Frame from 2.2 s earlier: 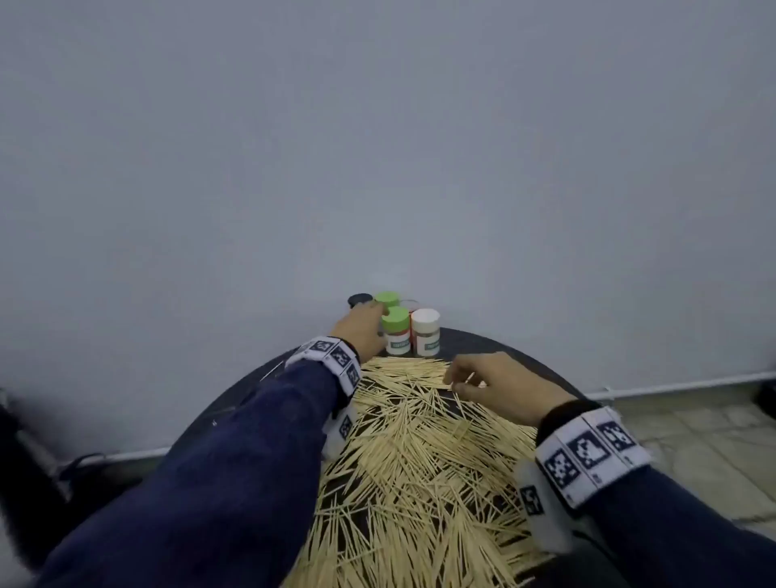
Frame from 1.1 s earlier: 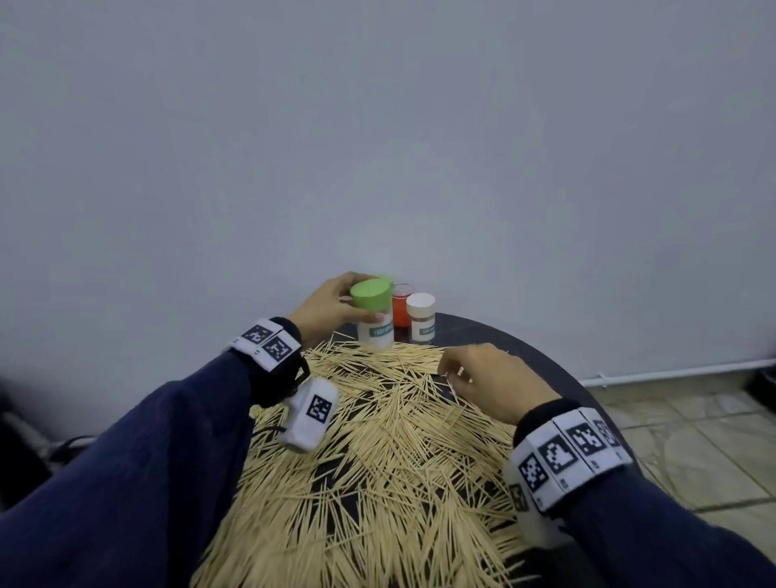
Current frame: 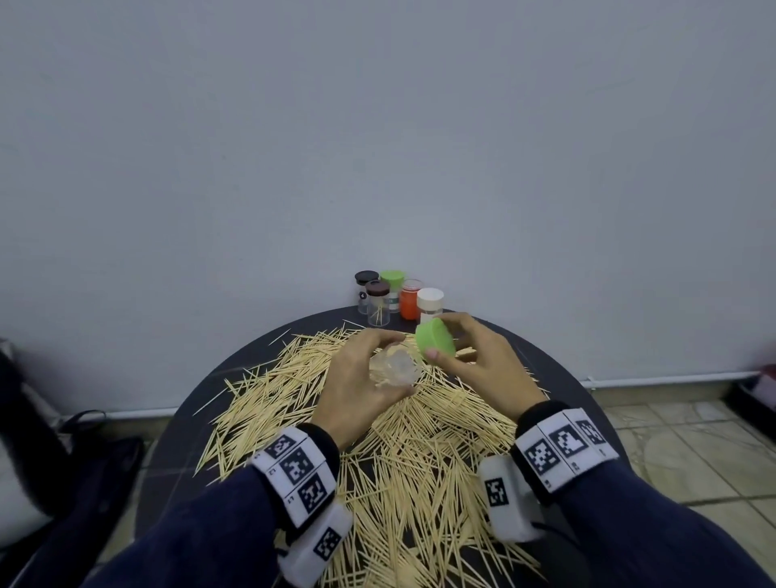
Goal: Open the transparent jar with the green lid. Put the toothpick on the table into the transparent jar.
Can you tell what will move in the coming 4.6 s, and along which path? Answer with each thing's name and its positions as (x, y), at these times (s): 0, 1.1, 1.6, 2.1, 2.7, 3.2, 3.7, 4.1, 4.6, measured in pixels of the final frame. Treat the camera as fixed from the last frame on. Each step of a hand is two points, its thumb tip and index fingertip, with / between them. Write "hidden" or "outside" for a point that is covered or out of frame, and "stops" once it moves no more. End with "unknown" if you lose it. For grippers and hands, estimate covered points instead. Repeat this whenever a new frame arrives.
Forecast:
transparent plastic jar: (393, 369) (410, 379) (399, 374) (370, 371) (368, 371) (373, 370) (384, 373) (396, 382) (396, 374)
green jar lid: (435, 338) (573, 391) stops
bunch of toothpicks: hidden hidden hidden hidden hidden (438, 384) (439, 339) (454, 315) (424, 328)
left hand: (418, 389)/(405, 338) (422, 406)/(423, 347) (414, 398)/(413, 344) (384, 391)/(386, 342) (385, 390)/(378, 342) (390, 386)/(384, 338) (406, 390)/(392, 346) (422, 403)/(410, 358) (421, 369)/(410, 338)
right hand: (425, 350)/(430, 316) (568, 381)/(575, 373) (503, 401)/(502, 372) (435, 412)/(447, 387) (445, 389)/(445, 388) (439, 385)/(435, 392) (428, 335)/(420, 335) (446, 306)/(440, 302) (416, 321)/(404, 320)

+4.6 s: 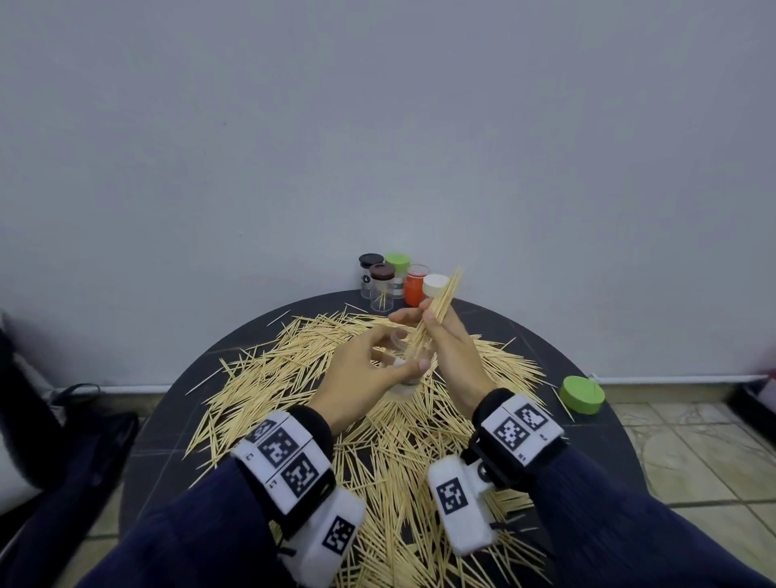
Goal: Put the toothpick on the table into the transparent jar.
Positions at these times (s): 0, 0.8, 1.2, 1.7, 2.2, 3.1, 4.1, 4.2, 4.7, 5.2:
transparent plastic jar: (401, 363) (383, 354) (375, 344) (373, 347) (337, 327) (338, 324) (363, 341) (365, 344) (385, 361) (380, 361)
bunch of toothpicks: (433, 315) (394, 346) (383, 352) (379, 357) (345, 335) (345, 333) hidden hidden hidden hidden
bunch of toothpicks: hidden hidden hidden hidden hidden hidden (438, 304) (443, 297) (417, 319) (398, 343)
left hand: (428, 358)/(417, 324) (411, 359)/(392, 327) (398, 369)/(391, 319) (395, 370)/(387, 320) (360, 346)/(346, 304) (357, 340)/(344, 298) (389, 357)/(373, 316) (395, 360)/(379, 318) (416, 361)/(403, 325) (412, 361)/(399, 323)
right hand: (424, 307)/(412, 305) (400, 331)/(388, 322) (391, 348)/(399, 330) (392, 348)/(401, 337) (415, 396)/(382, 367) (388, 388)/(381, 384) (428, 302)/(418, 295) (432, 294)/(424, 284) (415, 302)/(402, 298) (400, 298)/(380, 314)

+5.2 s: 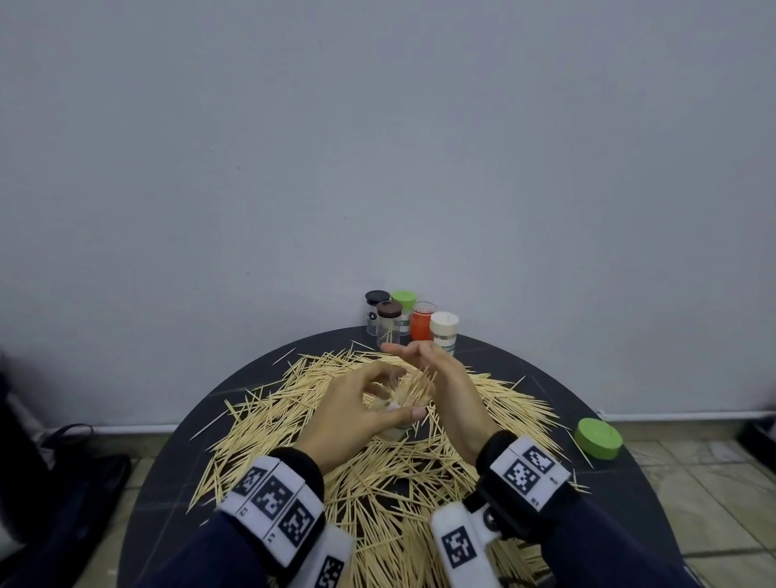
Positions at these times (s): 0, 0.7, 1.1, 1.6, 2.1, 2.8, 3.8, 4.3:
transparent plastic jar: (395, 406) (373, 377) (386, 397) (381, 389) (389, 400) (382, 388) (396, 388) (399, 396)
bunch of toothpicks: (413, 388) (380, 381) (386, 396) hidden hidden hidden hidden hidden
left hand: (428, 406)/(413, 366) (401, 393)/(379, 349) (415, 419)/(401, 374) (411, 411)/(395, 368) (426, 426)/(415, 381) (408, 411)/(391, 366) (422, 411)/(406, 362) (425, 420)/(410, 367)
right hand: (415, 342)/(395, 357) (406, 368)/(410, 344) (397, 381)/(394, 381) (393, 381)/(394, 371) (386, 394)/(382, 395) (411, 369)/(411, 373) (496, 438)/(517, 406) (499, 439)/(509, 433)

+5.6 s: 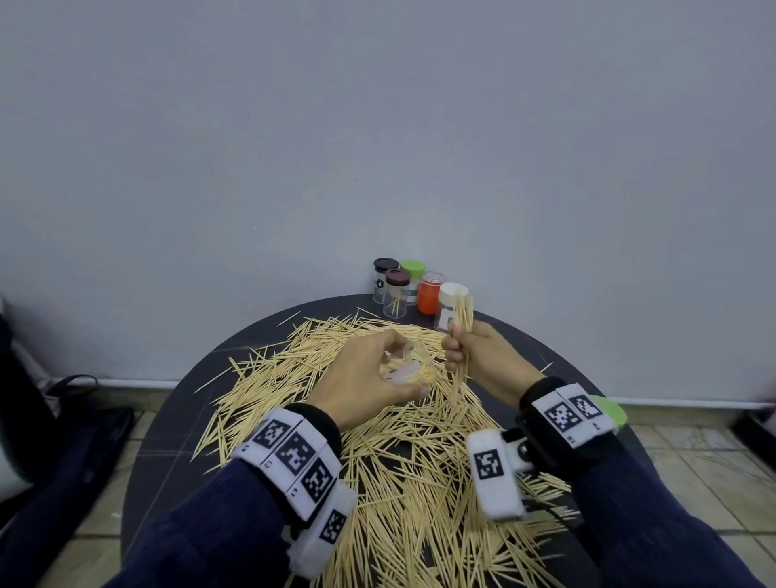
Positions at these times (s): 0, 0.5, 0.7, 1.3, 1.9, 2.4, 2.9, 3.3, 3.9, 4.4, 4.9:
transparent plastic jar: (405, 365) (413, 370) (417, 371) (402, 361) (391, 353) (384, 348) stops
bunch of toothpicks: (462, 335) (480, 294) (448, 318) (421, 345) (406, 344) (392, 349) hidden hidden hidden hidden hidden
left hand: (435, 388)/(415, 345) (439, 397)/(415, 350) (450, 384)/(421, 343) (439, 369)/(416, 331) (426, 361)/(400, 327) (409, 373)/(394, 326) (404, 374)/(391, 326) (407, 383)/(396, 331) (409, 385)/(397, 333) (412, 374)/(394, 330) (413, 372)/(392, 329)
right hand: (449, 322)/(448, 329) (473, 280)/(462, 279) (448, 299)/(431, 300) (446, 300)/(420, 312) (433, 310)/(408, 297) (409, 343)/(408, 324) (401, 357)/(404, 335) (404, 360)/(407, 353) (409, 358)/(416, 346) (428, 335)/(429, 332) (450, 453)/(477, 419)

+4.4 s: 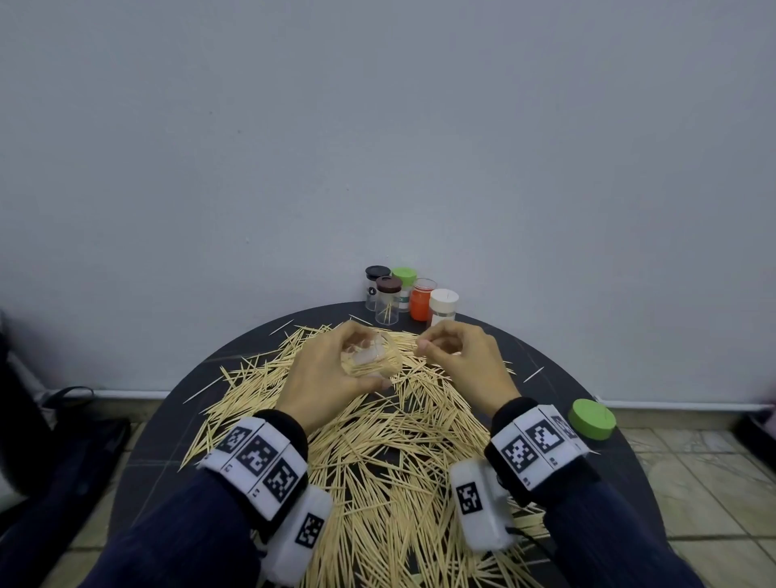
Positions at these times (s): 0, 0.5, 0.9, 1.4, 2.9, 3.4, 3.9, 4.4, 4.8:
transparent plastic jar: (369, 355) (369, 356) (374, 360) (374, 362) (368, 354) (394, 388) (389, 388) stops
bunch of toothpicks: hidden hidden hidden (417, 429) (450, 345) (448, 331) (422, 338) (419, 340) (408, 353)
left hand: (397, 380)/(380, 337) (398, 378)/(379, 336) (402, 385)/(384, 339) (400, 386)/(385, 342) (395, 372)/(375, 332) (416, 412)/(407, 366) (423, 382)/(409, 350) (415, 380)/(398, 345) (419, 387)/(403, 346)
right hand: (414, 340)/(415, 338) (437, 459)/(467, 424) (439, 464)/(451, 426) (430, 441)/(432, 426) (439, 329)/(429, 333) (442, 313)/(433, 314) (415, 329)/(402, 324) (414, 325)/(393, 337) (410, 323)/(394, 331)

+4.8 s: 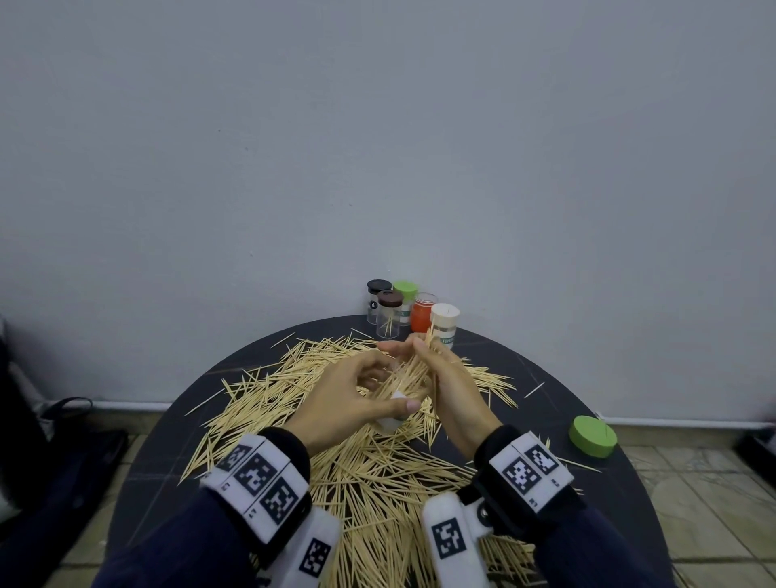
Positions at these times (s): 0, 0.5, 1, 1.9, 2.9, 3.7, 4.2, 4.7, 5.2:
transparent plastic jar: (388, 404) (387, 399) (392, 412) (369, 380) (373, 385) (372, 381) (374, 380) (361, 368) (353, 361)
bunch of toothpicks: (410, 367) (404, 376) (416, 394) (383, 366) (380, 386) hidden hidden hidden hidden
left hand: (421, 402)/(404, 361) (420, 397)/(407, 362) (424, 424)/(417, 376) (398, 382)/(375, 349) (401, 415)/(387, 365) (398, 407)/(381, 361) (401, 409)/(384, 360) (388, 393)/(370, 352) (381, 385)/(364, 345)
right hand: (411, 338)/(396, 346) (418, 338)/(406, 358) (435, 325)/(405, 346) (406, 359)/(402, 350) (392, 381)/(391, 379) (396, 372)/(405, 371) (393, 379)/(395, 377) (405, 420)/(401, 386) (383, 441)/(376, 411)

